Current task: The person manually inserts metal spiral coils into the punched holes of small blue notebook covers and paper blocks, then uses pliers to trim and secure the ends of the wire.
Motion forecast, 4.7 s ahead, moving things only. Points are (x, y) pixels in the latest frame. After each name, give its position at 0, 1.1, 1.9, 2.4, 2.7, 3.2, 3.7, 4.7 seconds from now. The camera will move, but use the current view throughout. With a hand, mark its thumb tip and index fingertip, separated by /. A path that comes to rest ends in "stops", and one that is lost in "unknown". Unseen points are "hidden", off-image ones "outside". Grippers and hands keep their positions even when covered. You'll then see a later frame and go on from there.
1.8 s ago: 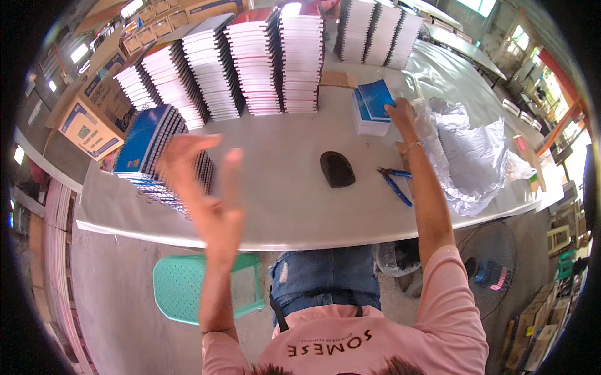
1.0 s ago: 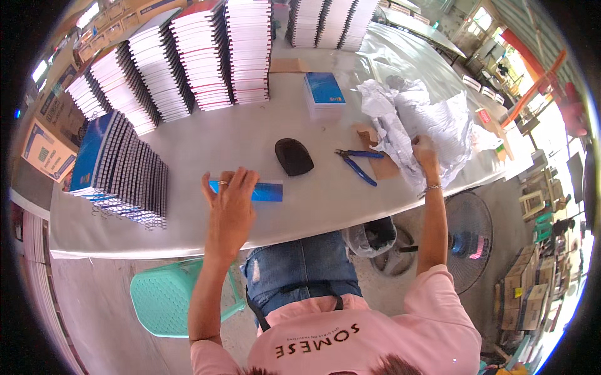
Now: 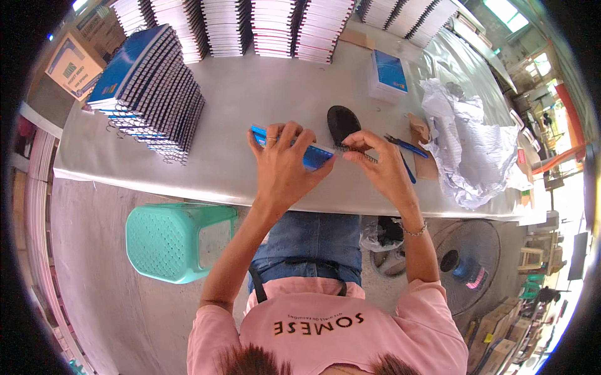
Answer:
small blue notebook: (293, 148) (294, 146) (295, 149) (295, 150) (298, 151) (301, 157) (311, 146) (321, 169)
metal spiral coil: (357, 153) (345, 144) (358, 176) (357, 182) (359, 180) (340, 172) (348, 128) (350, 178)
black rubber pad: (344, 124) (344, 124) (344, 127) (343, 149) (347, 143) (345, 154) (337, 147) (337, 153)
left hand: (326, 160)/(310, 144) (318, 149)/(308, 135) (313, 166)/(284, 129) (313, 167)/(283, 129) (315, 166)/(286, 127) (315, 166)/(280, 112) (305, 156)/(288, 118) (298, 164)/(300, 132)
right hand: (347, 156)/(350, 143) (341, 148)/(345, 142) (349, 146)/(343, 125) (346, 174)/(344, 150) (352, 164)/(347, 144) (358, 162)/(348, 155) (360, 157)/(339, 147) (349, 165)/(340, 153)

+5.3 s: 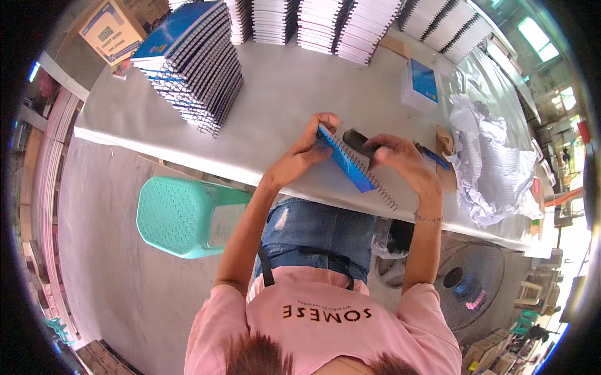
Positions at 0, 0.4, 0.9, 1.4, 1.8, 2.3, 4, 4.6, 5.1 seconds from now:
small blue notebook: (346, 161) (345, 163) (358, 150) (357, 147) (360, 148) (358, 151) outside (163, 33) (173, 22)
metal spiral coil: (362, 169) (355, 165) (365, 143) (363, 139) (363, 141) (363, 143) outside hidden hidden
black rubber pad: (359, 142) (355, 146) (357, 125) stops
blue-handled pliers: (431, 156) (431, 156) (423, 158) (361, 172) (336, 173) (333, 173) (410, 164) stops
left hand: (325, 154)/(336, 122) (326, 155)/(337, 119) (339, 147)/(336, 124) (333, 144)/(334, 136) (320, 152)/(334, 136) (322, 154)/(337, 139) outside outside/(236, 13) (221, 4)/(234, 16)
right hand: (364, 156)/(364, 147) (363, 172)/(359, 152) (416, 163)/(433, 144) (355, 186)/(375, 153) (328, 188)/(345, 156) (327, 189)/(343, 159) (427, 150)/(428, 141) (434, 111)/(430, 108) (420, 108)/(420, 106)

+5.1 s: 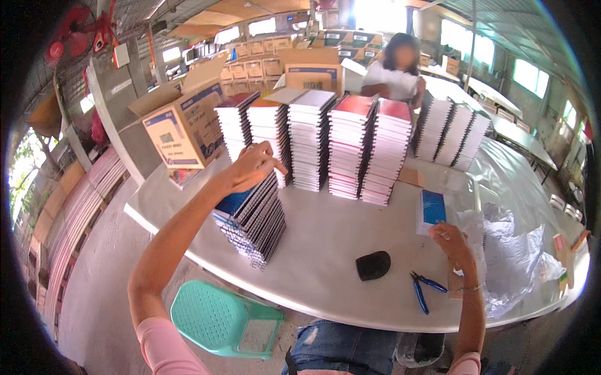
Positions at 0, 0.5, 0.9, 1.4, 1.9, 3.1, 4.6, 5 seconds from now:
small blue notebook: (433, 207) (433, 207) (433, 207) (441, 201) (398, 250) (370, 272) (371, 268) (356, 268)
metal spiral coil: hidden hidden hidden hidden hidden (445, 263) (417, 272) (401, 290)
left hand: (271, 163)/(281, 172) (265, 167)/(278, 169) (304, 229)/(326, 221) (374, 276)/(382, 261) (372, 244)/(377, 238) (390, 280)/(379, 264) (378, 266)/(363, 245) (365, 277)/(350, 255)
right hand: (432, 235)/(433, 232) (432, 231)/(433, 232) (431, 215)/(439, 215) (435, 212)/(444, 212) (480, 252)/(481, 250) (448, 263)/(446, 256) (399, 269)/(404, 265) (391, 267)/(398, 255)

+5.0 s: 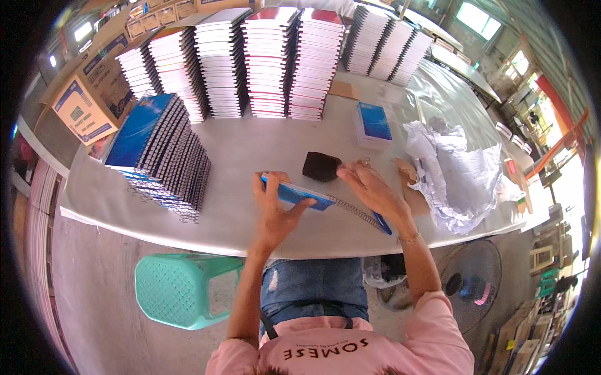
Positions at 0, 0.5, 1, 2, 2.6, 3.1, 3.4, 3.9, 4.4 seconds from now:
small blue notebook: (299, 194) (289, 197) (291, 199) (294, 197) (298, 195) (301, 200) (305, 197) (313, 194) (313, 193)
metal spiral coil: (357, 212) (342, 220) (344, 211) (325, 208) (322, 199) (311, 197) (307, 190) (318, 185) (318, 184)
black rubber pad: (321, 167) (330, 176) (326, 187) (318, 187) (316, 187) (311, 184) (314, 168) (323, 170) (323, 170)
blue-handled pliers: (382, 222) (382, 222) (382, 222) (382, 222) (382, 222) (382, 222) (382, 222) (382, 208) (299, 225)
left hand: (311, 202)/(288, 180) (301, 206)/(272, 179) (301, 206)/(274, 177) (302, 209)/(275, 165) (302, 205)/(279, 165) (299, 202)/(280, 165) (300, 198)/(283, 169) (296, 191)/(292, 186) (294, 198)/(295, 187)
right hand: (338, 187)/(344, 173) (339, 186)/(328, 179) (328, 203)/(325, 190) (321, 199)/(321, 193) (322, 193)/(322, 187) (316, 190)/(315, 185) (314, 179)/(316, 165) (375, 218)/(389, 197) (299, 235)/(309, 207)

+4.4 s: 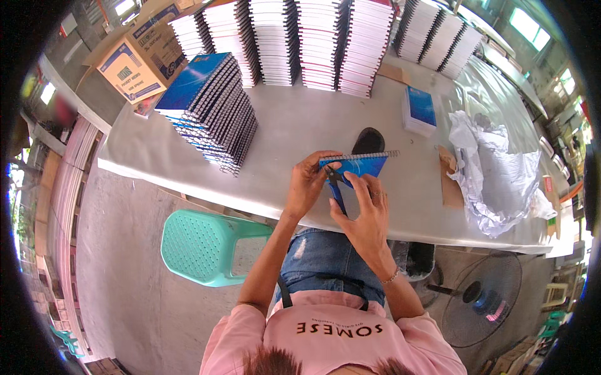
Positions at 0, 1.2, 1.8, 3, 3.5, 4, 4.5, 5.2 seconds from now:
small blue notebook: (355, 166) (190, 56) (195, 74) stops
small blue notebook: (421, 106) (421, 106) (421, 106) (422, 104) (420, 107) (406, 95) (366, 157) (355, 165)
metal spiral coil: (361, 156) (174, 30) hidden hidden hidden hidden hidden hidden
blue-handled pliers: (337, 187) (407, 178) stops
left hand: (336, 165)/(338, 155) (161, 55)/(157, 57) (161, 89)/(158, 80) (165, 86)/(187, 79) (166, 84)/(188, 79) (293, 97)/(291, 70) (341, 153)/(350, 146) (361, 184)/(344, 161)
right hand: (335, 202)/(349, 174) (408, 177)/(413, 165) (427, 126)/(429, 121) (433, 114)/(436, 122) (431, 113)/(435, 121) (422, 111)/(427, 103) (483, 174)/(487, 174) (504, 177)/(505, 179)

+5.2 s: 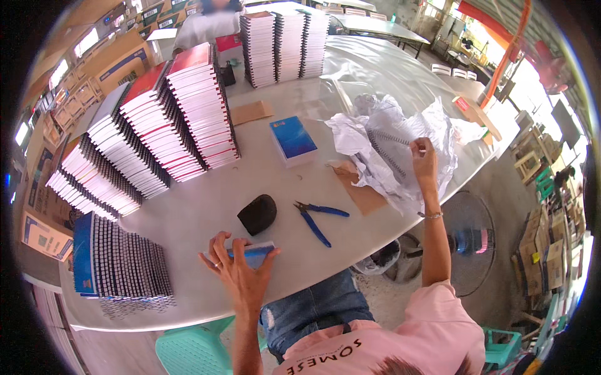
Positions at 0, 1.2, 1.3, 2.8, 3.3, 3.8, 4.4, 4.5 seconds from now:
small blue notebook: (252, 253) (243, 250) (242, 251) (247, 252) (241, 254) (240, 254) stops
metal spiral coil: (391, 139) (330, 207) (321, 212) (311, 229) (303, 229) (303, 230) (302, 222) (300, 236)
left hand: (273, 252)/(245, 245) (273, 246)/(252, 242) (273, 246)/(252, 242) (276, 247)/(252, 241) (273, 250)/(251, 243) (273, 246)/(252, 238) (263, 249)/(230, 240) (264, 253)/(231, 244)
right hand: (412, 142)/(414, 143) (364, 157)/(359, 143) (346, 170)/(341, 156) (295, 244)/(273, 230) (289, 240)/(283, 233) (284, 240)/(280, 231) (276, 244)/(276, 235) (283, 253)/(278, 239)

